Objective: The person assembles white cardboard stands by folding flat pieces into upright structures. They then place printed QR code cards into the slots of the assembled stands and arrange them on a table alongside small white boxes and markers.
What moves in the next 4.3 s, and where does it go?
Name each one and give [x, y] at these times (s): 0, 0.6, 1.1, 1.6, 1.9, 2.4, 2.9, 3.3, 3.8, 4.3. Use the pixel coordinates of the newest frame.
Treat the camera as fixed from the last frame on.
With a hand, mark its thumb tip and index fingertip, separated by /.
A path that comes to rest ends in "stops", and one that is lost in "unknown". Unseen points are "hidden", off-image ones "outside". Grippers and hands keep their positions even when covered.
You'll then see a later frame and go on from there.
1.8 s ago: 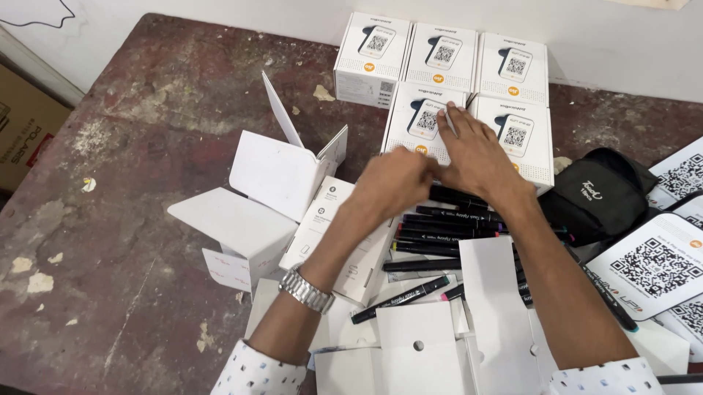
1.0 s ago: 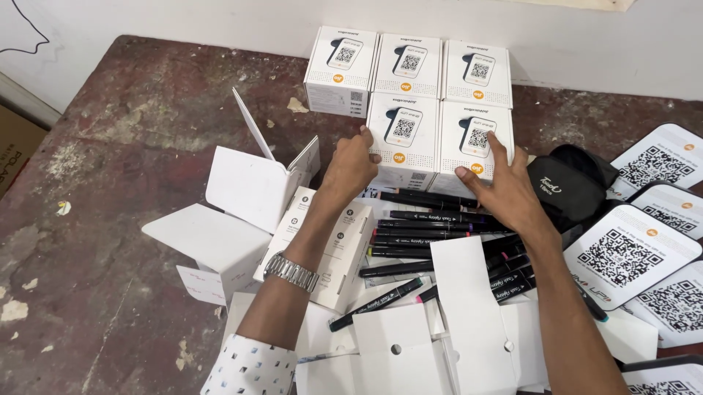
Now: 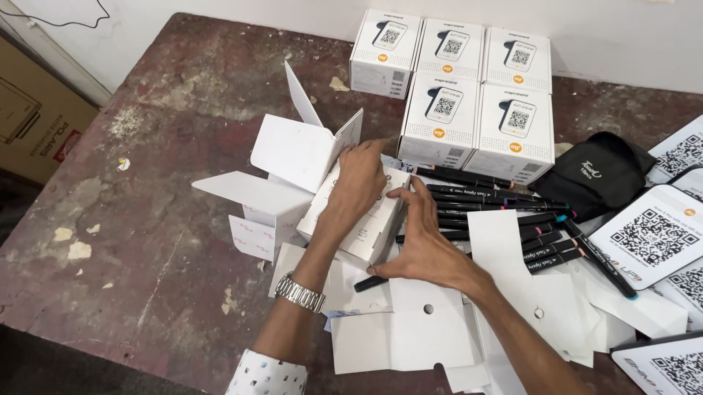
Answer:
white Jio product box: [357, 214] [427, 140] [402, 126] [442, 75] [439, 77] [399, 115] [345, 85] [370, 107] [371, 105] [373, 114]
stack of white folded stands: [297, 157] [297, 157] [297, 157] [300, 157] [265, 157] [248, 160] stops
left hand: [374, 162]/[385, 141] [405, 132]/[386, 113] [350, 132]/[388, 128] [386, 129]/[369, 93] [333, 139]/[332, 119] [332, 102]/[336, 95] [317, 104]/[289, 104] [374, 132]/[330, 136] [353, 117]/[335, 109] [354, 84]/[335, 76]
right hand: [373, 275]/[399, 186] [418, 193]/[481, 75] [424, 182]/[454, 124] [453, 131]/[492, 90] [455, 133]/[489, 92] [413, 180]/[453, 94] [438, 128]/[463, 69] [436, 142]/[439, 109] [436, 149]/[424, 117] [425, 135]/[428, 112]

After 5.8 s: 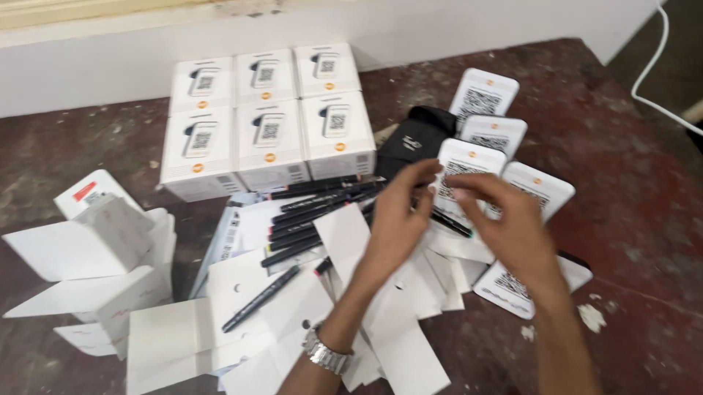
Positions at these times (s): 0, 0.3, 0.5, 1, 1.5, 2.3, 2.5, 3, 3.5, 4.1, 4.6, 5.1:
QR code display stand: [516, 287] [537, 281] [544, 280] [490, 244] [376, 216] [224, 96] [212, 89] [190, 47] [191, 46] [194, 48] [197, 49] [195, 58]
left hand: [431, 187]/[434, 162] [522, 262]/[513, 220] [537, 270]/[517, 241] [458, 214]/[463, 205] [362, 201]/[351, 180] [181, 126]/[179, 106] [176, 116]/[174, 85] [173, 102]/[165, 76] [180, 104]/[170, 77] [184, 105]/[173, 80] [186, 107]/[174, 81] [181, 103]/[159, 69]
right hand: [454, 197]/[452, 179] [528, 268]/[540, 238] [536, 269]/[552, 231] [493, 238]/[509, 208] [400, 225]/[398, 216] [249, 129]/[265, 108] [229, 108]/[243, 90] [215, 70]/[222, 54] [218, 82]/[223, 56] [216, 83]/[223, 64] [216, 85]/[223, 65] [268, 118]/[265, 106]

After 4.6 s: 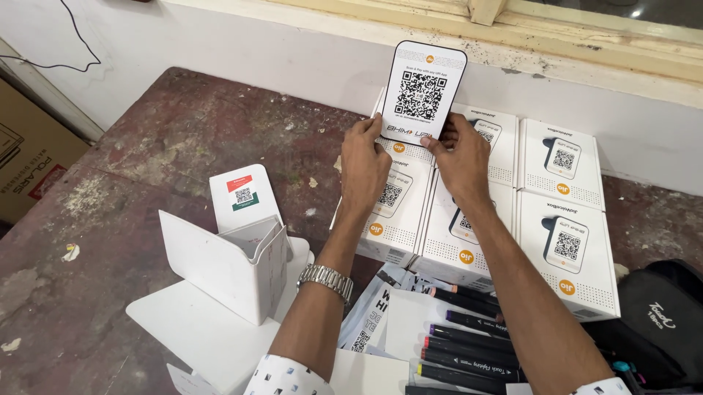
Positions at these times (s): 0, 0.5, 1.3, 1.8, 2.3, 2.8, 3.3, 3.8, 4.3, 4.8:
QR code display stand: outside outside outside outside [616, 326] [526, 145] [505, 120] stops
left hand: [375, 149]/[375, 117] [399, 166]/[400, 124] outside outside [537, 330]/[530, 303] [456, 182]/[463, 153] [446, 176]/[454, 137] [451, 178]/[460, 131] outside outside
right hand: [422, 140]/[438, 121] [510, 241]/[509, 219] outside outside [600, 370]/[629, 351] [525, 177]/[545, 154] [497, 167]/[516, 143] [522, 179]/[556, 151] outside outside

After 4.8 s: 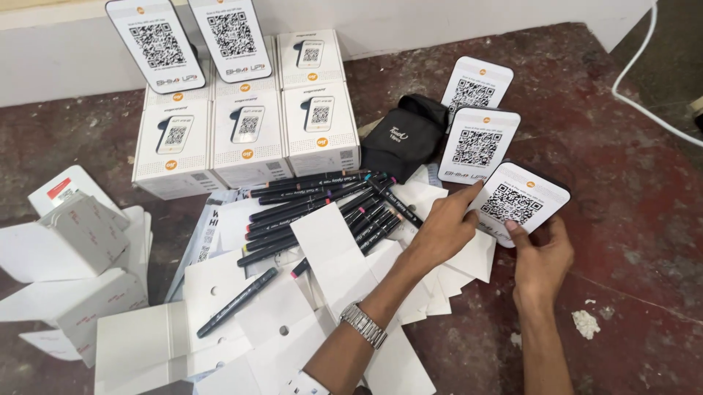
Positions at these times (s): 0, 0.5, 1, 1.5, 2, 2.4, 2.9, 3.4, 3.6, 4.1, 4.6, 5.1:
QR code display stand: [514, 204] [423, 161] [331, 51] [307, 29] stops
QR code display stand: [477, 146] [477, 146] [477, 146] [477, 146] [477, 146] [477, 146] [472, 147] [477, 151] [476, 135] [309, 136] [159, 108] [153, 109]
left hand: [474, 214]/[479, 180] [386, 178]/[377, 139] [277, 108]/[274, 74] [292, 105]/[277, 60] [291, 107]/[278, 63] [290, 104]/[276, 60] [337, 122]/[343, 84] [421, 166]/[423, 130] [426, 166]/[414, 136] [265, 173]/[254, 144] [124, 155]/[118, 128] [136, 157]/[115, 126]
right hand: [509, 222]/[530, 206] [428, 184]/[444, 156] [339, 77]/[347, 51] [316, 60]/[319, 44] [317, 64]/[321, 45] [319, 65]/[332, 35] [477, 132]/[496, 117] [482, 171]/[504, 159] [475, 162]/[490, 149] [313, 173]/[327, 154] [177, 132]/[184, 110] [176, 154]/[182, 117]

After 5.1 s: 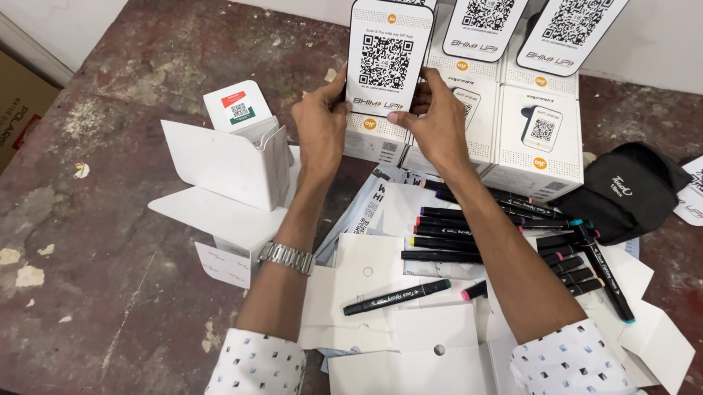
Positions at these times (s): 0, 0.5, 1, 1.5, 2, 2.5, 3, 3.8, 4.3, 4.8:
QR code display stand: [692, 192] [692, 192] [692, 192] outside outside [589, 110] [555, 85] [479, 81] stops
left hand: [345, 105]/[344, 65] [336, 112]/[321, 70] [582, 190]/[619, 169] [692, 225]/outside outside [546, 135]/[555, 86] [423, 134]/[437, 108] [430, 130]/[438, 84] stops
right hand: [387, 118]/[409, 80] [399, 113]/[436, 71] [611, 221]/[599, 203] outside outside [586, 146]/[611, 117] [549, 122]/[568, 93] [472, 132]/[496, 99] stops

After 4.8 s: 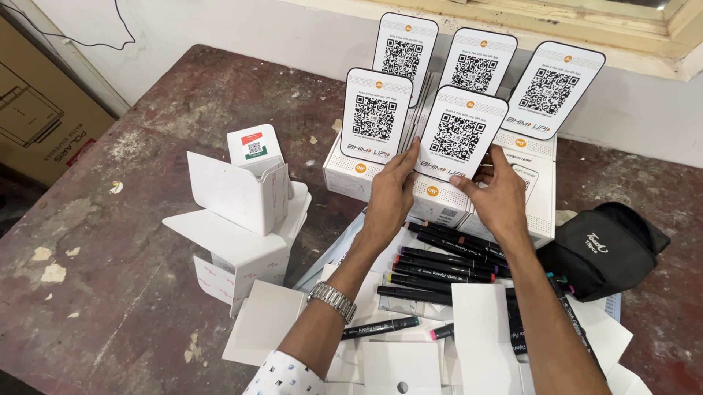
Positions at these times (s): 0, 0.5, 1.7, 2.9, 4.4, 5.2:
flat white cardboard insert: [485, 346] [485, 346] [485, 346] [491, 302] [459, 260] [455, 254]
flat white cardboard insert: [604, 340] [604, 340] [604, 340] [604, 340] [599, 331] [580, 315]
left hand: [415, 173]/[419, 138] [413, 173]/[417, 146] [417, 271]/[426, 252] [458, 235]/[452, 226] [455, 244]/[444, 216] [449, 240]/[437, 212]
right hand: [451, 181]/[475, 153] [453, 179]/[475, 151] [542, 287]/[542, 265] [562, 296]/[567, 263] [548, 370]/[566, 343] [624, 381]/[642, 358]

